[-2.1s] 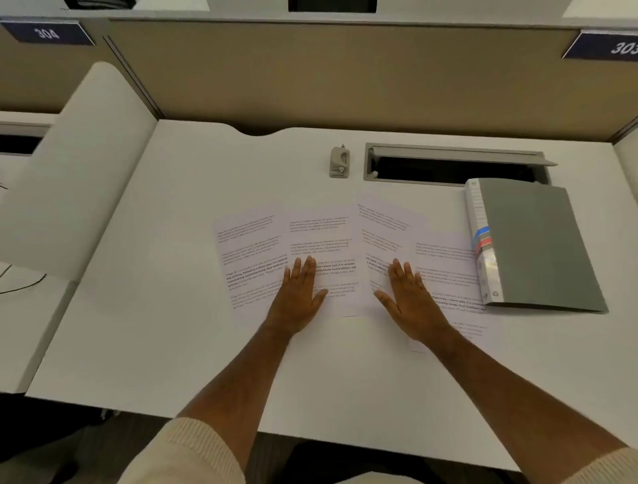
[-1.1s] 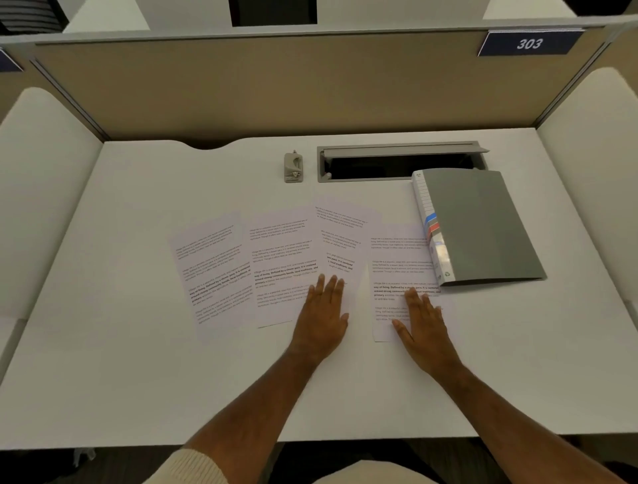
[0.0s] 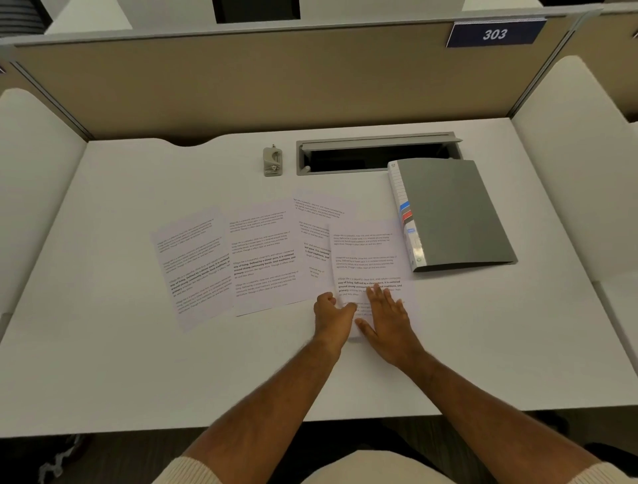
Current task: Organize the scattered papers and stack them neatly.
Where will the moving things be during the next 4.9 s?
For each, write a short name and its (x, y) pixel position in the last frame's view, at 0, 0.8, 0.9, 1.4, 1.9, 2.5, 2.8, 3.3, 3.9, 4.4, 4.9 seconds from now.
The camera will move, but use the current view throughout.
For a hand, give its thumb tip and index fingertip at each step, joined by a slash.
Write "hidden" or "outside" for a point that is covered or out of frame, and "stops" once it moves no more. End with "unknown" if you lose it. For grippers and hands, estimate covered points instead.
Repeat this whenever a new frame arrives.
printed paper sheet: (371, 276) (355, 281) (350, 281) (341, 298) (337, 292) (333, 282) (335, 279) (341, 277) (338, 287) (358, 295) hidden
printed paper sheet: (265, 255) (265, 255) (265, 255) (265, 255) (265, 255) (263, 256) (262, 255) (245, 244) (277, 254) (311, 300) (316, 301)
left hand: (353, 301)/(336, 293) (330, 289)/(324, 280) (322, 289)/(314, 277) (300, 297)/(291, 291) (257, 271)/(222, 276) (264, 279)/(229, 275) (261, 279)/(232, 275) (245, 257)/(230, 246) (255, 248)/(238, 233) (292, 322)/(275, 303) (291, 328)/(278, 314)
right hand: (358, 318)/(372, 288) (375, 296)/(389, 277) (378, 292)/(394, 276) (358, 292)/(362, 280) (354, 284)/(363, 270) (350, 273)/(359, 260) (353, 271)/(361, 259) (359, 271)/(365, 260) (354, 276)/(360, 266) (357, 273)/(347, 276) (330, 297)/(334, 281)

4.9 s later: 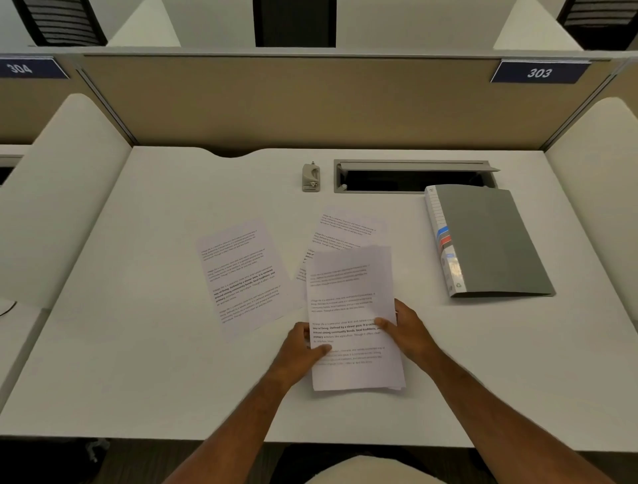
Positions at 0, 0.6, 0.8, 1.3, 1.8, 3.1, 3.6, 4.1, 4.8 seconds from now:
printed paper sheet: (352, 319) (337, 272) (346, 282) (345, 281) (338, 286) (345, 291) (350, 294) (372, 295) hidden
printed paper sheet: (243, 276) (243, 276) (243, 276) (243, 276) (243, 276) (237, 272) (242, 273) (301, 275) (331, 291)
left hand: (331, 346)/(317, 330) (317, 284)/(311, 268) (322, 292)/(317, 273) (317, 292)/(316, 277) (280, 282)/(267, 268) (243, 287)/(205, 290) (230, 279)/(217, 273) (289, 280)/(272, 264) (306, 294)/(299, 278)
right hand: (373, 318)/(376, 301) (374, 284)/(376, 265) (368, 294)/(383, 266) (372, 291)/(380, 270) (363, 285)/(370, 275) (365, 287)/(372, 279) (370, 291)/(375, 280) (372, 293)/(379, 281) (382, 277)/(375, 269)

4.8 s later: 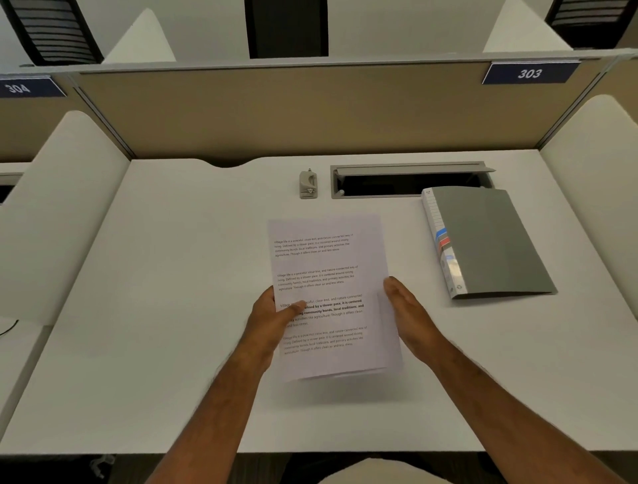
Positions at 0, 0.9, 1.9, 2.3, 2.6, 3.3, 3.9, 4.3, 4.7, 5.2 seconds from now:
printed paper sheet: (331, 297) (349, 288) (385, 281) (404, 283) (410, 282) (415, 285) (414, 290) (407, 291) (405, 286) hidden
printed paper sheet: (335, 226) (335, 226) (335, 226) (350, 245) (359, 246) (361, 250) (353, 247) (358, 251) (360, 274) (350, 284)
left hand: (306, 301)/(298, 286) (327, 297)/(316, 274) (330, 258)/(319, 257) (339, 263)/(305, 251) (340, 270)/(307, 250) (336, 273)/(309, 257) (316, 268)/(306, 257) (319, 273)/(304, 260) (326, 289)/(308, 274) (321, 301)/(308, 282)
right hand: (382, 282)/(374, 273) (371, 302)/(378, 282) (408, 290)/(416, 278) (424, 293)/(434, 280) (429, 293)/(438, 281) (433, 297)/(442, 284) (432, 300)/(441, 285) (422, 297)/(431, 282) (402, 293)/(406, 274) (396, 288)/(387, 268)

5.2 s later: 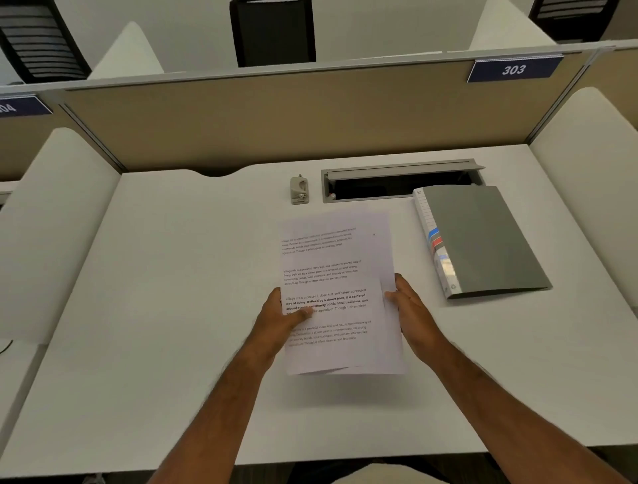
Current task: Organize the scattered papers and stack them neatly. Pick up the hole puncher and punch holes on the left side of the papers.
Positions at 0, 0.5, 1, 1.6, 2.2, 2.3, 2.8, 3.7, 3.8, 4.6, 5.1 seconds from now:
printed paper sheet: (334, 294) (332, 278) (339, 279) (340, 279) (342, 283) (343, 282) (344, 269) (352, 249) stops
small grey hole puncher: (300, 190) (300, 190) (300, 190) (300, 190) (300, 190) (300, 190) (300, 190) (300, 190) (300, 190) (299, 191) (293, 209)
left hand: (313, 308)/(300, 289) (308, 296)/(297, 275) (310, 285)/(305, 266) (314, 282)/(306, 262) (319, 290)/(313, 272) (319, 289)/(313, 271) (324, 271)/(312, 257) (299, 207)/(292, 209) (298, 199)/(290, 202) (294, 183)/(292, 192) (286, 206)/(290, 216)
right hand: (388, 292)/(378, 272) (366, 290)/(368, 267) (367, 285)/(369, 267) (366, 282)/(373, 264) (365, 291)/(370, 272) (365, 289)/(369, 271) (367, 272)/(372, 258) (370, 247)/(374, 240) stops

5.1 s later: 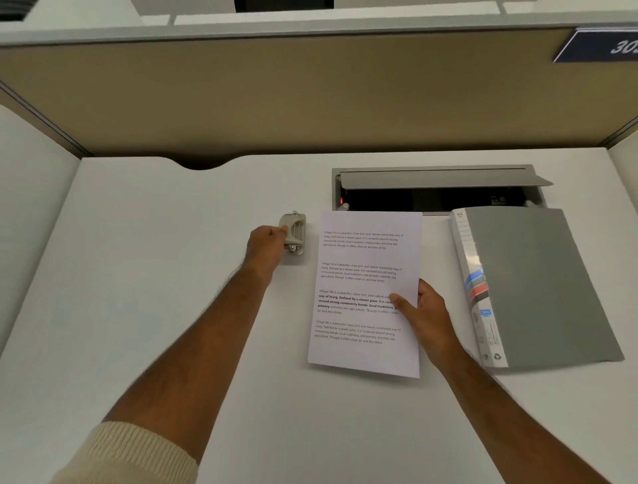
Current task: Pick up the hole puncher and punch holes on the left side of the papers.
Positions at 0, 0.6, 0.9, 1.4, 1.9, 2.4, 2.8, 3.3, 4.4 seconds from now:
printed paper sheet: (367, 291) (375, 342) (376, 367) (371, 390) (357, 392) (350, 391) stops
small grey hole puncher: (293, 233) (284, 314) (291, 357) (298, 389) (296, 388) (296, 387) (294, 389) (298, 385) (297, 383)
left hand: (283, 229)/(288, 241) (273, 311)/(280, 320) (280, 352)/(286, 361) (287, 384)/(293, 392) (288, 385)/(292, 395) (287, 384)/(292, 393) (281, 359)/(278, 369) (282, 338)/(284, 342) (276, 346)/(286, 336)
right hand: (394, 295)/(399, 280) (405, 347)/(410, 329) (404, 371)/(410, 351) (399, 394)/(404, 375) (386, 395)/(392, 375) (377, 393)/(383, 374) (376, 394)/(382, 374) (375, 391)/(379, 372) (373, 390)/(380, 368)

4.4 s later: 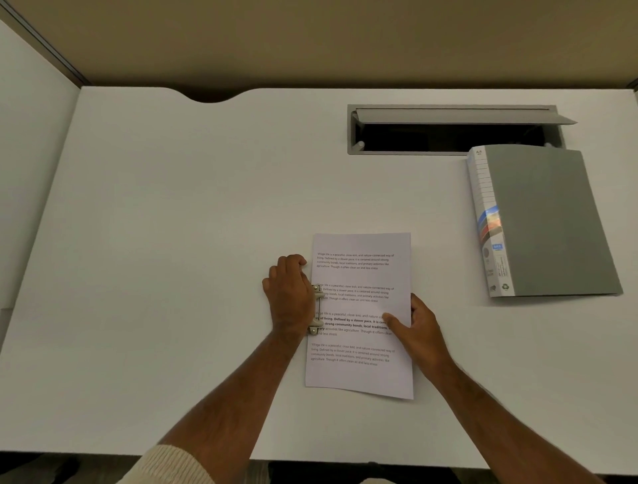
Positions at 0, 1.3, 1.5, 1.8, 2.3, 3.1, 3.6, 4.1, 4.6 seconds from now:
printed paper sheet: (360, 312) (360, 314) (361, 313) (361, 314) (367, 313) (386, 298) (387, 272) (379, 254) (378, 252)
small grey hole puncher: (313, 308) (314, 313) (315, 314) (316, 317) (316, 323) (312, 287) (319, 203) (326, 132) (328, 129)
left hand: (293, 275)/(302, 267) (294, 277)/(304, 272) (296, 277)/(305, 274) (303, 271)/(305, 271) (303, 302)/(304, 307) (294, 274)/(297, 270) (300, 193)/(302, 190) (312, 126)/(311, 127) (313, 121)/(312, 125)
right hand: (385, 314)/(393, 295) (386, 315)/(391, 297) (388, 316)/(392, 299) (388, 316)/(392, 299) (395, 314)/(399, 298) (414, 299)/(417, 283) (412, 270)/(416, 257) (404, 253)/(408, 240) (404, 253)/(410, 241)

